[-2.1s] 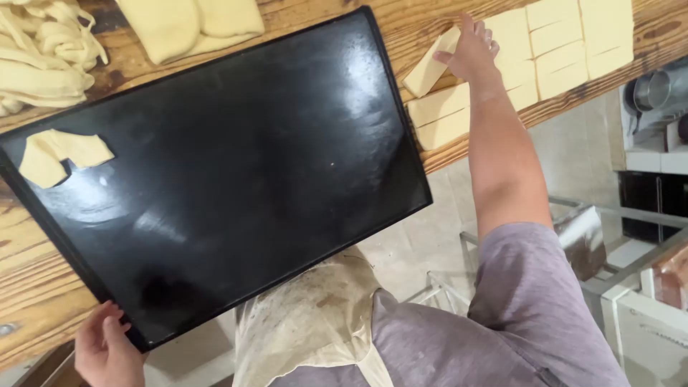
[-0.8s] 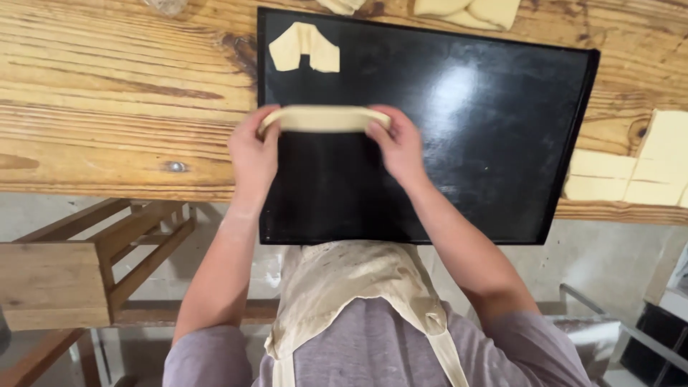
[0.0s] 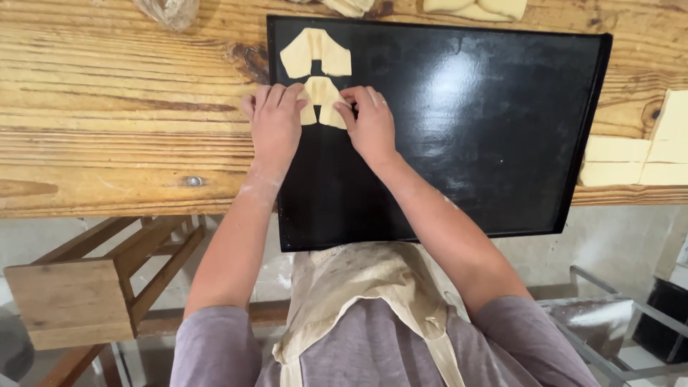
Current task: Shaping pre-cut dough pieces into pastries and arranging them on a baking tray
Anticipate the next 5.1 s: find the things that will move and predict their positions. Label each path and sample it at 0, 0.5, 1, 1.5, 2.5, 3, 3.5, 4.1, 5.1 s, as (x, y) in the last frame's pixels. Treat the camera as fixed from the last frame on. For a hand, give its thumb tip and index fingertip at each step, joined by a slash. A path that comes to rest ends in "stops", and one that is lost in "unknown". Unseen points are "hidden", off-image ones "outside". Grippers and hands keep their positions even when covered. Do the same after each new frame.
pale dough piece: (316, 51) (319, 55) (325, 67) stops
pale dough piece: (618, 149) (618, 149) (618, 149) (607, 158) (424, 197) (330, 153) (325, 156) stops
pale dough piece: (612, 173) (612, 173) (612, 173) (612, 173) (612, 173) (612, 173) (612, 173) (612, 173) (576, 230)
left hand: (305, 99)/(300, 87) (300, 65)/(293, 50) (243, 183)/(245, 178) (336, 212)/(337, 201) (401, 202)/(392, 181) (319, 181)/(324, 161) (317, 169)/(308, 150) (303, 187)/(291, 174) (506, 233)/(505, 201)
right hand: (333, 107)/(342, 99) (337, 66)/(345, 57) (586, 143)/(600, 132) (629, 164)/(639, 158) (456, 199)/(457, 185) (348, 183)/(339, 165) (334, 163)/(342, 153) (517, 161)/(522, 153) (601, 252)/(606, 232)

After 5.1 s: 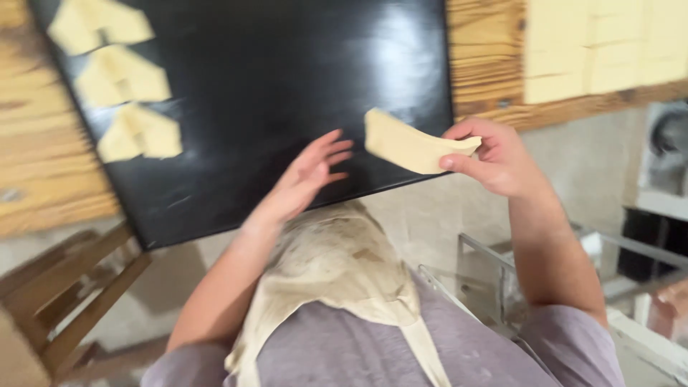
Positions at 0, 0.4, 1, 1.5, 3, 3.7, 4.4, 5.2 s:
pale dough piece: (139, 132) (139, 132) (139, 132) (140, 129) (162, 138) stops
pale dough piece: (414, 146) (240, 192) (154, 173) (152, 177) (165, 177) (178, 182) stops
pale dough piece: hidden hidden hidden hidden hidden hidden (559, 18) outside
left hand: (327, 164)/(337, 132) (195, 205)/(188, 193) (156, 212)/(136, 177) (119, 167)/(104, 148) (144, 194)/(137, 186) (153, 195)/(167, 187) (254, 234)/(248, 223) (283, 205)/(278, 192)
right hand: (441, 164)/(442, 140) (286, 179)/(283, 169) (179, 206)/(163, 178) (176, 152)/(169, 128) (179, 188)/(177, 172) (519, 76)/(539, 62) (581, 22)/(600, 1) outside

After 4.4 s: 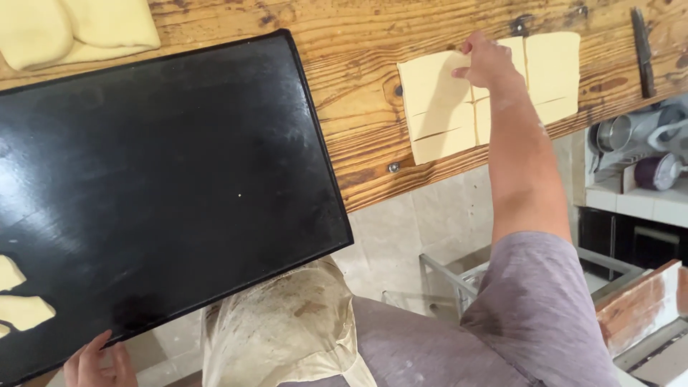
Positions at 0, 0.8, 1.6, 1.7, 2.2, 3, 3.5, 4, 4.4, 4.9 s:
pale dough piece: (433, 69) (424, 65) (80, 340) (50, 354) outside (39, 348) stops
pale dough piece: (436, 98) (436, 98) (436, 98) (436, 98) (436, 98) (436, 98) (436, 98) (440, 89) (420, 126) (259, 190)
left hand: (116, 344)/(106, 334) (121, 326)/(116, 309) (4, 378)/outside outside outside outside (50, 345)/(51, 330) (207, 285)/(204, 272) (318, 185)/(310, 153) (214, 209)/(213, 197)
right hand: (452, 74)/(466, 52) (422, 58)/(431, 69) (148, 297)/(148, 291) (117, 315)/(117, 306) (42, 373)/(19, 358) (64, 347)/(67, 326) (393, 205)/(404, 194) (459, 86)/(477, 85) (429, 129)/(434, 100) (306, 160)/(305, 150)

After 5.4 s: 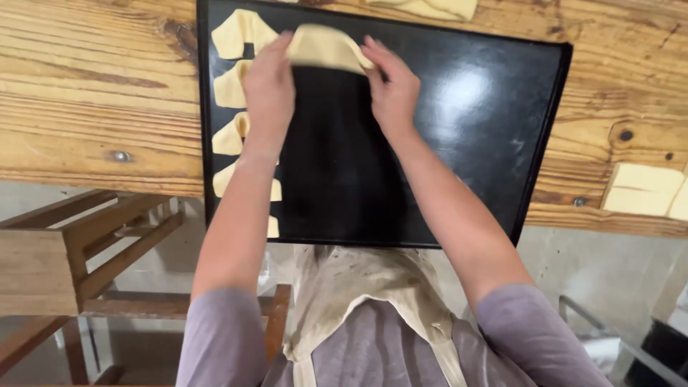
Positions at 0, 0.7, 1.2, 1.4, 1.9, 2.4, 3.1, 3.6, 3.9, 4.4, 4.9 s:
pale dough piece: (647, 178) (647, 178) (647, 178) (647, 178) (647, 178) (656, 165) (358, 166) (328, 83) (327, 89) stops
left hand: (282, 58)/(290, 36) (311, 44)/(303, 24) (313, 47)/(310, 30) (285, 86)/(280, 68) (365, 196)/(364, 188) (457, 200)/(459, 185) (314, 174)/(307, 154) (311, 110)/(320, 93) (296, 95)/(300, 68) (310, 99)/(311, 76) (381, 194)/(381, 183)
right hand: (371, 62)/(362, 49) (334, 60)/(345, 48) (332, 67)/(356, 42) (465, 91)/(478, 74) (653, 185)/(663, 152) (644, 200)/(653, 171) (405, 156)/(407, 149) (344, 114)/(333, 92) (349, 100)/(350, 70) (400, 105)/(409, 87) (638, 193)/(651, 172)

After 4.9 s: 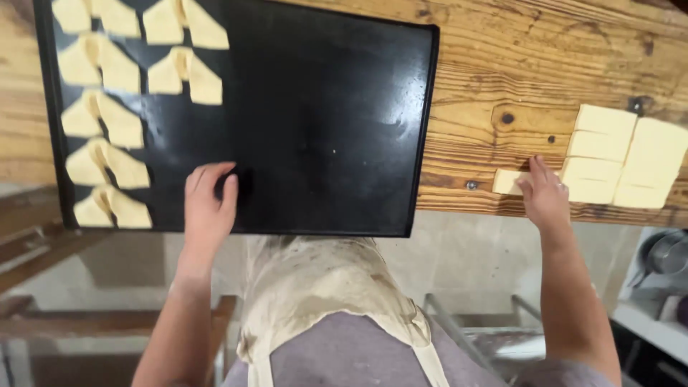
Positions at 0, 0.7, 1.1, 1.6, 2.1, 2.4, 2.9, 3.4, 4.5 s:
pale dough piece: (518, 183) (383, 201) (266, 196) (169, 120) (196, 124) stops
pale dough piece: (590, 191) (590, 191) (590, 191) (590, 191) (590, 191) (590, 191) (579, 193) (595, 197) (229, 201)
left hand: (230, 177)/(233, 167) (327, 196)/(338, 175) (229, 204)/(229, 185) (142, 142)/(146, 127) (112, 150)/(109, 119) (139, 187)/(145, 174) (264, 193)/(263, 177) (266, 201)/(266, 183) (177, 206)/(178, 193)
right hand: (520, 178)/(532, 158) (392, 226)/(390, 192) (304, 192)/(303, 179) (196, 143)/(179, 135) (256, 139)/(247, 123) (515, 176)/(526, 169) (606, 187)/(616, 207) (619, 198)/(621, 197) (272, 190)/(270, 183)

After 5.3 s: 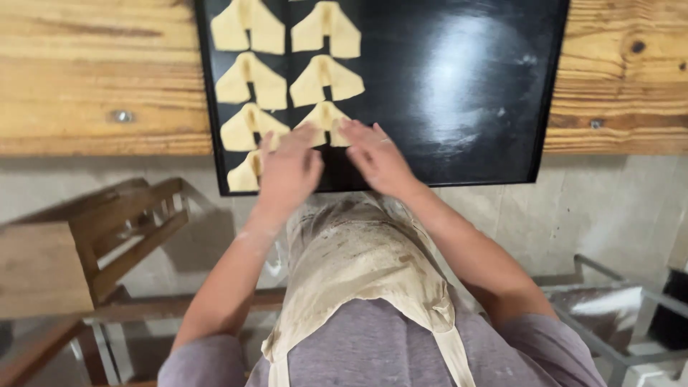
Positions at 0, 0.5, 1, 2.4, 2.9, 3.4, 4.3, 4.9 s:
pale dough piece: (325, 121) (332, 130) (332, 130) (332, 130) (332, 130) (331, 125) (353, 137) hidden
pale dough piece: hidden hidden outside (338, 167) (336, 166) (336, 174) (336, 174) hidden
left hand: (318, 153)/(316, 130) (282, 168)/(286, 157) (347, 197)/(338, 189) (327, 195)/(330, 179) (330, 178)/(315, 161) (318, 145)/(300, 124) (317, 141)/(314, 121) (552, 159)/(558, 150)
right hand: (347, 151)/(338, 134) (641, 155)/(656, 140) outside (361, 194)/(350, 178) (345, 176)/(353, 162) (345, 141)/(356, 118) (547, 143)/(560, 127) (664, 146)/(673, 124)

